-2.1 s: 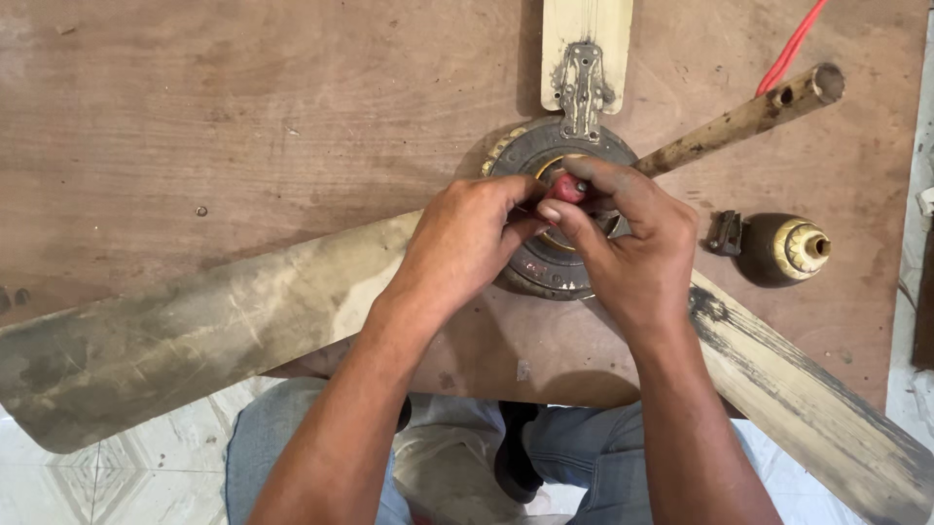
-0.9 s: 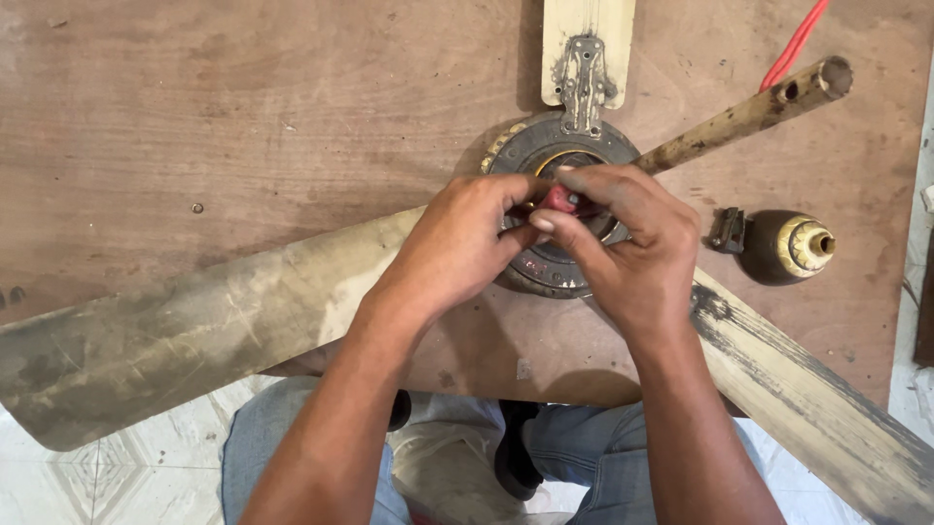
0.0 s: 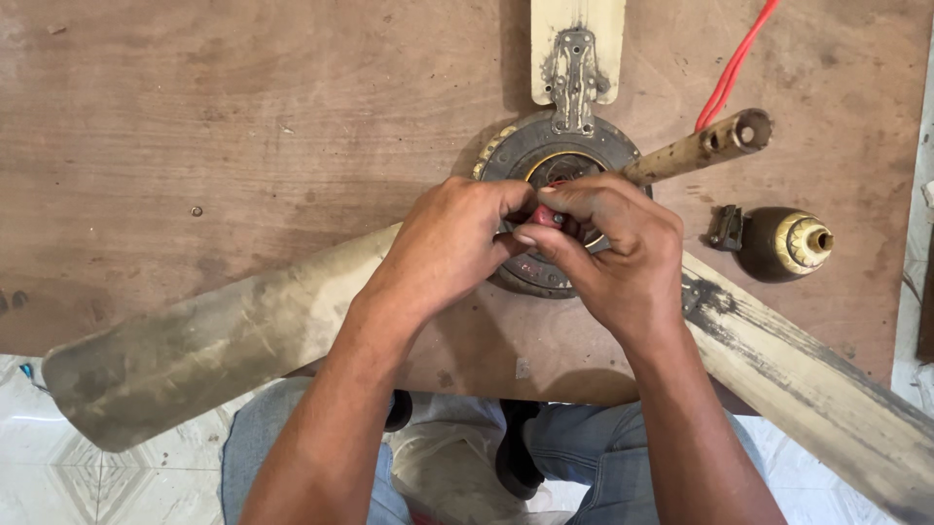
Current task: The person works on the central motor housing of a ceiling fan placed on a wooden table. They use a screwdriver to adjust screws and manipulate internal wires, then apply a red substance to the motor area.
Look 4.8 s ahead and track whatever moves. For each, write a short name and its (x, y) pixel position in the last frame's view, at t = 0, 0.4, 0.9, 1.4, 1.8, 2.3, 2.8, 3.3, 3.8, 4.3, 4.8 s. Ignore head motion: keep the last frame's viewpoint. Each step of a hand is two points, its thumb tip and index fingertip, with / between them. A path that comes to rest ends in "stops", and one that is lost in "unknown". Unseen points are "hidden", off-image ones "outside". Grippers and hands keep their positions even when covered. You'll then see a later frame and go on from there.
left hand: (537, 240)/(531, 211) (542, 242)/(532, 214) (533, 232)/(526, 199) (525, 232)/(528, 206) (525, 238)/(537, 208) (534, 229)/(547, 196) (518, 240)/(523, 189) (384, 223)/(379, 211) (377, 223)/(377, 212) (426, 218)/(427, 187) (532, 232)/(536, 198)
right hand: (521, 233)/(550, 200) (525, 234)/(549, 199) (519, 229)/(534, 187) (531, 216)/(541, 174) (529, 216)/(553, 191) (536, 217)/(553, 188) (527, 236)/(540, 198) (524, 237)/(537, 198) (530, 235)/(537, 192) (539, 225)/(541, 184) (545, 220)/(551, 181)

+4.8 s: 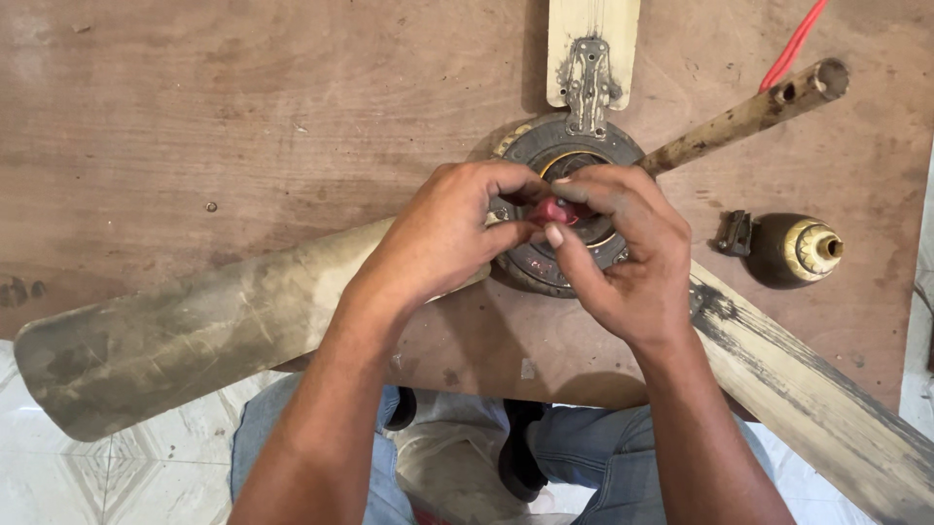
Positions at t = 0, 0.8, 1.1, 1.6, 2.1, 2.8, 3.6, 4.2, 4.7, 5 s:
red-handled screwdriver: (552, 211) (551, 210) (555, 216) (559, 234) (556, 234) (553, 232) (555, 221) stops
three-blade ceiling fan: (569, 204) (570, 215) (598, 243) (608, 281) (602, 268) (594, 258) (594, 248) stops
left hand: (543, 235)/(548, 202) (544, 232)/(550, 196) (540, 239)/(548, 197) (529, 261)/(537, 205) (541, 252)/(547, 206) (530, 252)/(541, 210) (544, 250)/(553, 202) (541, 246)/(549, 202) (544, 246)/(549, 201) (534, 246)/(549, 204)
right hand: (556, 224)/(564, 185) (549, 224)/(555, 181) (553, 236)/(565, 198) (556, 251)/(569, 210) (551, 258)/(568, 218) (552, 252)/(572, 214) (554, 246)/(580, 198) (550, 244)/(574, 204) stops

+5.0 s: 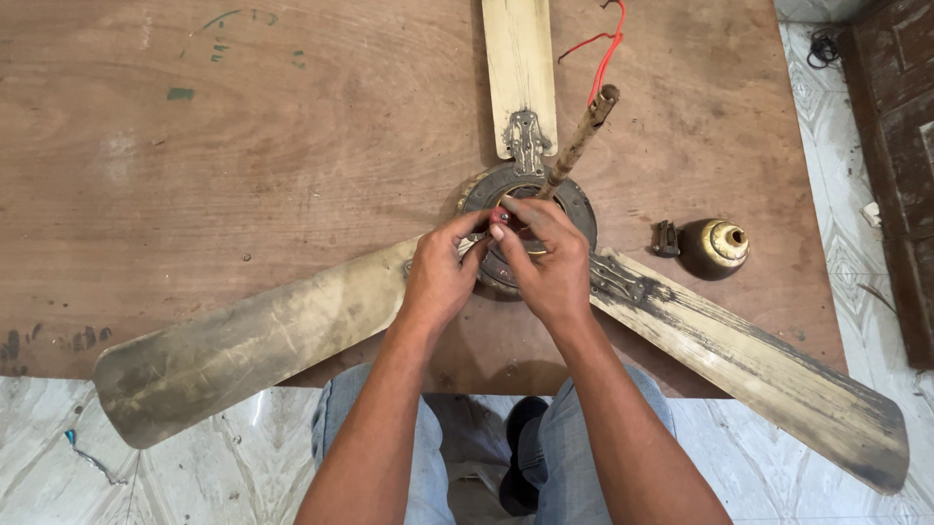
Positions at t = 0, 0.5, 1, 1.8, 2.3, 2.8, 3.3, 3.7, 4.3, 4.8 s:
left hand: (490, 239)/(495, 210) (492, 238)/(495, 208) (491, 238)/(495, 207) (494, 237)/(493, 207) (493, 238)/(492, 208) (494, 241)/(494, 208) (494, 239)/(496, 208) (493, 238)/(491, 192) (490, 230)/(498, 186) (490, 222)/(496, 185)
right hand: (499, 227)/(505, 198) (497, 230)/(504, 199) (499, 228)/(505, 200) (498, 232)/(504, 201) (498, 231)/(505, 204) (499, 232)/(505, 202) (500, 232)/(507, 200) (498, 231)/(503, 200) (543, 244)/(556, 215) (523, 279)/(528, 250)

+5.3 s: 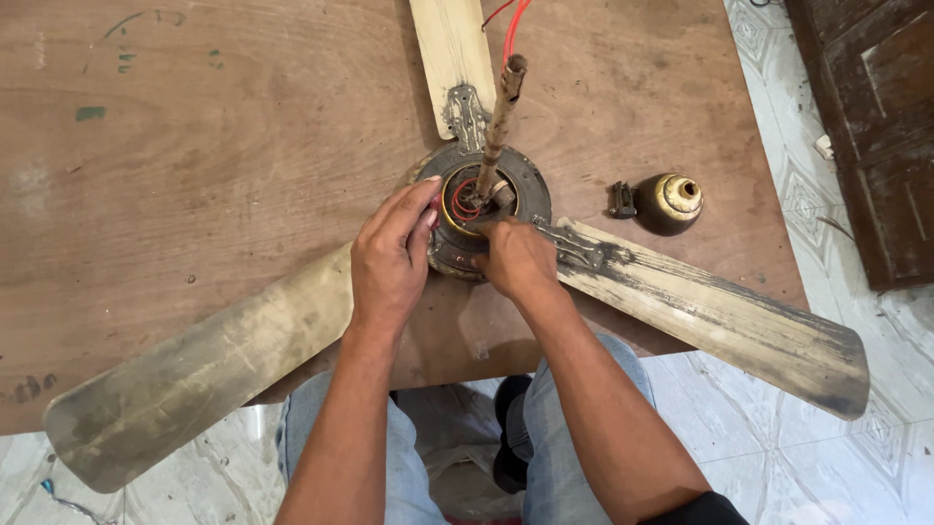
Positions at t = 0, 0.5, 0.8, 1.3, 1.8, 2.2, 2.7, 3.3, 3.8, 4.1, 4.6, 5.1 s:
red-handled screwdriver: (435, 203) (428, 209) (433, 209) (429, 215) (435, 220) (433, 222) (435, 222) (435, 218) (424, 203) stops
three-blade ceiling fan: (483, 210) (476, 211) (471, 214) (476, 220) (480, 229) (483, 230) (483, 228) (483, 228) (475, 229) (470, 232) (470, 225) (467, 222)
left hand: (434, 212)/(434, 178) (436, 218)/(430, 182) (435, 218)/(434, 187) (431, 223)/(426, 196) (436, 231)/(428, 208) (428, 235)/(428, 204) (438, 235)/(431, 202) (435, 231)/(430, 198) (427, 216)/(420, 177) (422, 213)/(419, 169) (427, 213)/(421, 174) (427, 213)/(418, 176)
right hand: (477, 263)/(481, 231) (478, 244)/(481, 232) (475, 253)/(480, 233) (477, 315)/(489, 287) (477, 340)/(476, 287) (470, 342)/(476, 290) (468, 343)/(472, 287) (470, 343)/(474, 289) (479, 343)/(477, 291) (516, 312)/(525, 281) (537, 300)/(559, 233) (496, 306)/(511, 231)

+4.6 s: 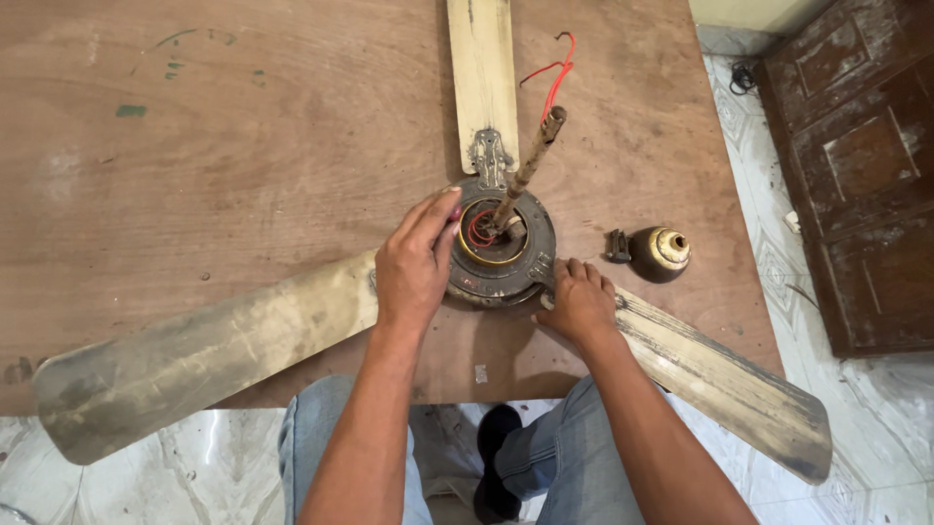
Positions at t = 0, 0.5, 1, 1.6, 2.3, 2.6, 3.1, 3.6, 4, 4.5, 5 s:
red-handled screwdriver: (455, 213) (454, 212) (458, 211) (465, 212) (480, 218) (478, 221) stops
left hand: (456, 224)/(456, 188) (456, 224)/(453, 190) (457, 221)/(457, 187) (463, 222)/(465, 188) (477, 230)/(480, 199) (477, 232)/(477, 202) (473, 230)/(476, 200) (472, 230)/(476, 203) (470, 227)/(470, 204) (465, 226)/(471, 200) (474, 233)/(470, 209)
right hand: (537, 321)/(561, 260) (498, 323)/(518, 254) (496, 302)/(510, 254) (486, 314)/(513, 250) stops

